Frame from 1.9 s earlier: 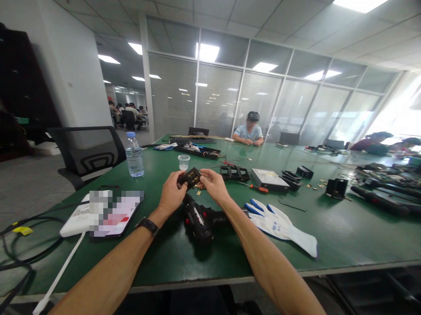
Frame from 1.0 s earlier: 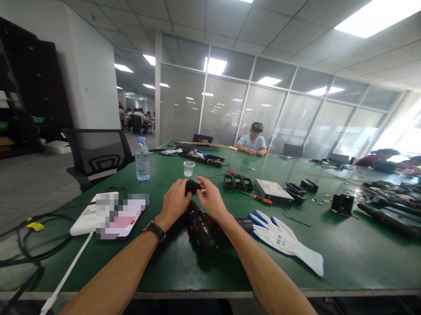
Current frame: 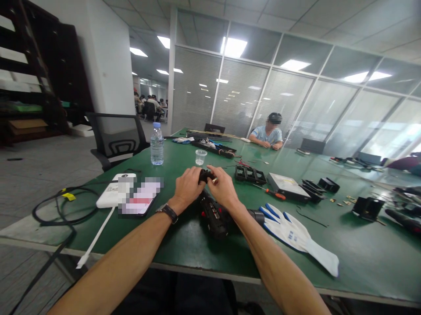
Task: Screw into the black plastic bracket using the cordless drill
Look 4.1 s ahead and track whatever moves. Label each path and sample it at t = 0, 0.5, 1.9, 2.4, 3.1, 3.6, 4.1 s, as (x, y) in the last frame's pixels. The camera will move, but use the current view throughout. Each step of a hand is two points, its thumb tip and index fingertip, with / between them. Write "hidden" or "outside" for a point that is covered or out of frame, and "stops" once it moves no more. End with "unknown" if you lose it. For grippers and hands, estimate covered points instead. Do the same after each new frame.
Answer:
left hand: (203, 180)/(203, 176) (203, 180)/(202, 176) (206, 172)/(202, 164) (206, 173)/(202, 164) (206, 176)/(202, 164) (201, 175)/(198, 167) (204, 176)/(201, 166)

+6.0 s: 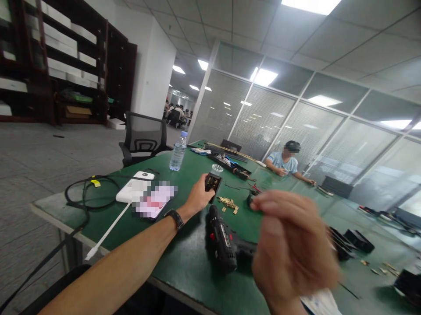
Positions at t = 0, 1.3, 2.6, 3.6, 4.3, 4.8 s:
black plastic bracket: (212, 183) (217, 183) (216, 184) (217, 188) stops
left hand: (213, 190)/(213, 179) (218, 192)/(217, 178) (217, 192)/(215, 178) (212, 187)/(217, 183) (215, 190)/(216, 186) (213, 191)/(214, 189)
right hand: (251, 234)/(242, 221) (219, 202)/(214, 186) (218, 203)/(214, 187) (223, 203)/(221, 184) (221, 202)/(218, 186) (219, 205)/(217, 187)

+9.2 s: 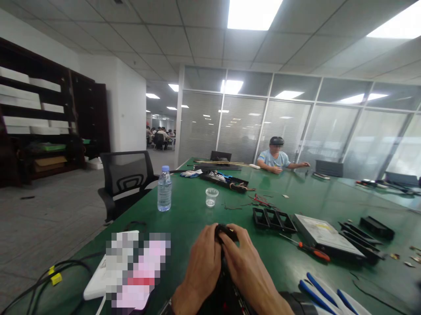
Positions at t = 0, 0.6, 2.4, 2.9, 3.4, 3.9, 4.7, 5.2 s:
black plastic bracket: (224, 234) (224, 234) (223, 234) (219, 233) (223, 235) (223, 237) (222, 237) (210, 228)
right hand: (230, 249)/(218, 232) (228, 249)/(218, 232) (227, 248)/(221, 236) (228, 249)/(221, 235) (229, 248)/(222, 235) (230, 248)/(223, 235) (228, 250)/(221, 240) (246, 258)/(235, 239)

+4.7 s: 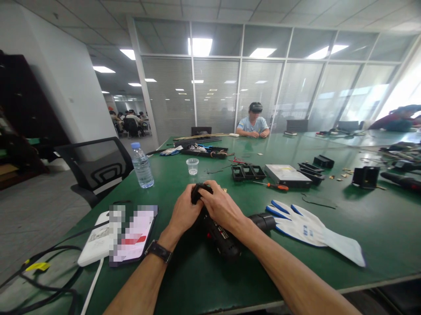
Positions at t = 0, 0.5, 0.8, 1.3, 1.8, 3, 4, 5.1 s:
black plastic bracket: (200, 192) (190, 189) (182, 187) (174, 189) (178, 190) (179, 189) stops
black and red cordless drill: (223, 237) (223, 237) (223, 237) (222, 227) (219, 210) (224, 217) (215, 234) (213, 235)
left hand: (202, 199)/(202, 189) (191, 194)/(190, 187) (186, 192)/(181, 186) (179, 188)/(174, 185) (183, 189)/(178, 185) (187, 190)/(183, 185) (186, 196)/(182, 188) (193, 193)/(183, 187)
right hand: (206, 199)/(199, 193) (219, 199)/(209, 188) (251, 233)/(231, 210) (238, 229)/(225, 209) (220, 216)/(214, 199) (233, 228)/(230, 223) (225, 231)/(218, 221) (224, 229)/(220, 223)

